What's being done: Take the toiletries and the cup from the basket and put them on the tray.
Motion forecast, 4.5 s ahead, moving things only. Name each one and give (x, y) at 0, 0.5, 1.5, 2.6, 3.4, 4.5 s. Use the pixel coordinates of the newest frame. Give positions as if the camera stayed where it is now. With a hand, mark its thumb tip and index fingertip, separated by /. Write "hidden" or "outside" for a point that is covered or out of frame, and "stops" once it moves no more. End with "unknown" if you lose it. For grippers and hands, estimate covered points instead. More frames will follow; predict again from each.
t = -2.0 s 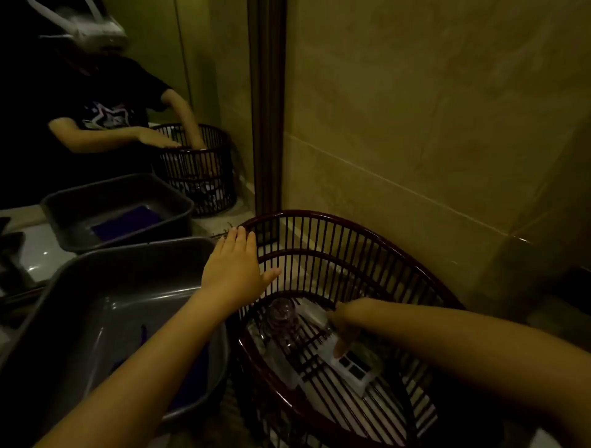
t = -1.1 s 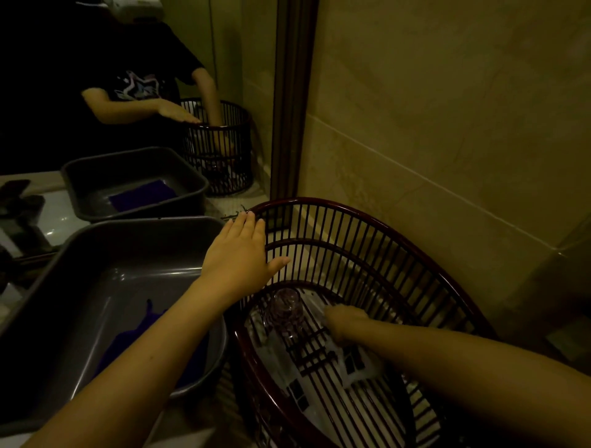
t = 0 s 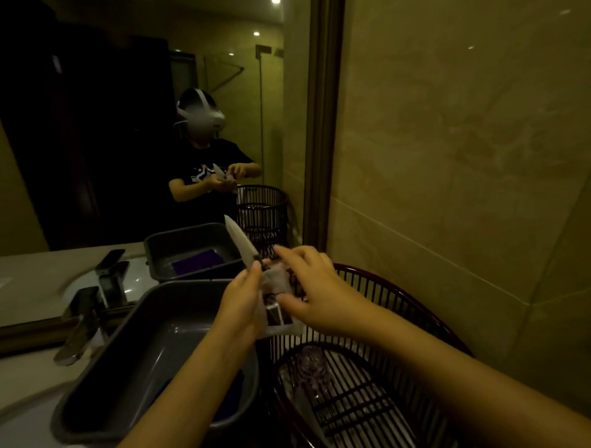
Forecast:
small white toiletry packet: (280, 309) (270, 309) (269, 304) outside outside outside
long narrow toiletry packet: (249, 251) (253, 259) (256, 249) outside outside outside
purple glass cup: (310, 367) (310, 367) (319, 305) outside outside outside
left hand: (260, 260)/(276, 258) (257, 262)/(272, 265) (251, 245)/(274, 256) outside outside outside
right hand: (274, 290)/(271, 237) (318, 372)/(319, 317) (312, 318)/(314, 290) outside outside outside

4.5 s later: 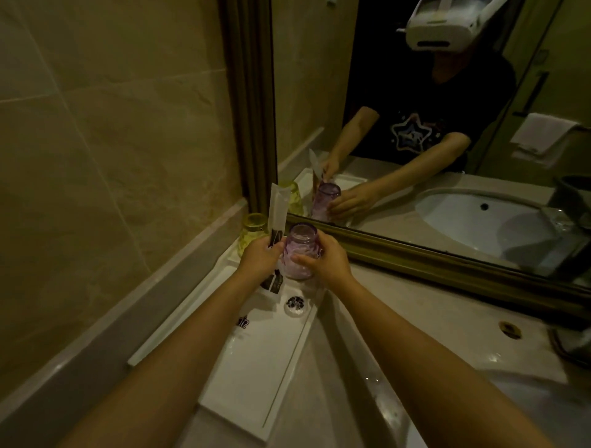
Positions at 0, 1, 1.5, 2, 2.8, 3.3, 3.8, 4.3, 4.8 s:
small white toiletry packet: (272, 283) (265, 279) (268, 290) (238, 321) (255, 378) stops
long narrow toiletry packet: (276, 229) (262, 223) (252, 261) (230, 285) (238, 328) (230, 329) (243, 304) (254, 313) (250, 323)
left hand: (281, 240)/(284, 245) (274, 230)/(284, 239) (267, 263)/(278, 262) (242, 314)/(240, 290) (249, 382)/(237, 338) (220, 344)/(239, 338) (212, 331)/(232, 327) (227, 362)/(232, 330) (241, 377)/(238, 342)
right hand: (292, 256)/(309, 231) (273, 253)/(270, 252) (278, 260)/(276, 267) (273, 302)/(267, 302) (286, 335)/(291, 338) (279, 309)/(285, 284) (269, 250)/(264, 256) (273, 270)/(279, 269) (274, 284)/(282, 273)

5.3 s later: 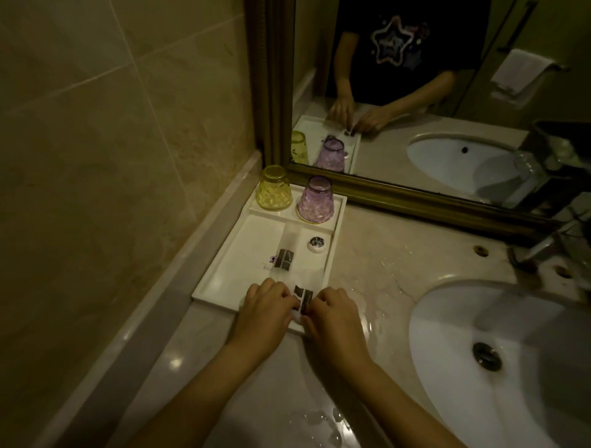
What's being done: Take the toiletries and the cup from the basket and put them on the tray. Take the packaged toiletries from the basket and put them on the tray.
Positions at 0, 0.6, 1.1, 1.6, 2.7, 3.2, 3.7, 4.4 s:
left hand: (300, 309)/(303, 298) (302, 305)/(304, 290) (441, 345)/(431, 323) outside outside outside outside outside
right hand: (297, 309)/(302, 307) (325, 319)/(330, 297) (471, 381)/(492, 336) outside outside unknown

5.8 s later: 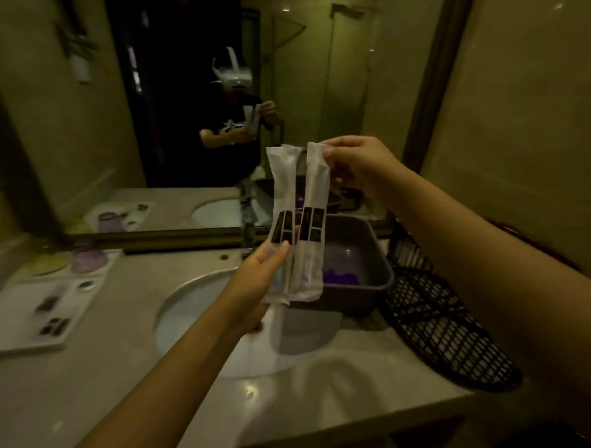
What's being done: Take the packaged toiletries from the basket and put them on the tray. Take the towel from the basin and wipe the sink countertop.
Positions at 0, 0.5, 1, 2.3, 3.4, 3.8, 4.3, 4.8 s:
pair of packaged toothbrushes: (297, 224) (28, 280) outside (8, 314) stops
left hand: (289, 246)/(300, 236) (23, 303)/(56, 291) outside outside (8, 325)/(2, 319) (11, 309)/(2, 302) (112, 269)/(118, 259) (272, 246)/(276, 247)
right hand: (320, 152)/(313, 153) (4, 180)/(23, 192) outside (29, 275)/(33, 279) (26, 284)/(35, 277) (31, 298)/(63, 273) (128, 293)/(155, 266) (298, 257)/(298, 252)

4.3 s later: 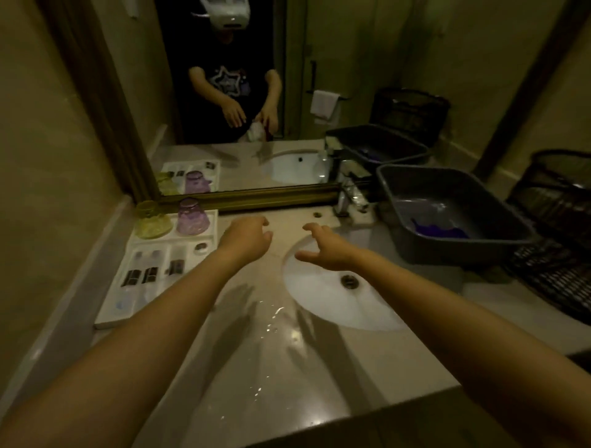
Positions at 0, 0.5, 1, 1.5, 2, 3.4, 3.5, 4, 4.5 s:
purple towel: (440, 231) (440, 231) (440, 231) (440, 231) (453, 241) (380, 226) (343, 259) (258, 382) (249, 383)
left hand: (271, 230)/(266, 220) (428, 201)/(431, 202) (445, 217)/(444, 207) (433, 244)/(432, 225) (432, 239)/(429, 238) (355, 213)/(360, 207) (319, 241)/(324, 231) (247, 346)/(255, 333) (181, 341)/(176, 320)
right hand: (294, 254)/(303, 226) (458, 212)/(454, 207) (472, 219)/(467, 220) (451, 240)/(446, 230) (453, 239)/(446, 239) (391, 206)/(380, 197) (358, 236)/(347, 228) (284, 330)/(278, 321) (235, 385)/(227, 351)

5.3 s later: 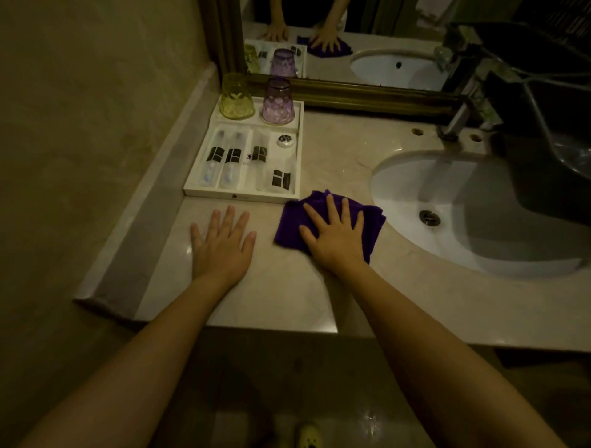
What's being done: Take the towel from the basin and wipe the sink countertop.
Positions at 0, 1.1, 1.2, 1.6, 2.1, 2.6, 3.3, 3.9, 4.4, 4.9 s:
purple towel: (330, 226) (361, 253) (362, 239) (349, 201) (348, 203) (345, 158) (354, 133) (358, 151) (341, 197) (353, 257)
left hand: (251, 231)/(242, 207) (268, 227)/(244, 209) (271, 225)/(241, 211) (283, 217)/(240, 216) (297, 220)/(252, 222) (294, 221)/(250, 224) (292, 223)/(250, 224) (295, 222)/(251, 223) (297, 221)/(253, 222) (287, 235)/(257, 220)
right hand: (301, 224)/(308, 201) (333, 255)/(337, 226) (336, 242)/(338, 215) (334, 205)/(331, 183) (336, 208)/(331, 184) (327, 162)/(325, 144) (336, 132)/(337, 120) (337, 150)/(342, 135) (324, 201)/(321, 178) (333, 268)/(327, 235)

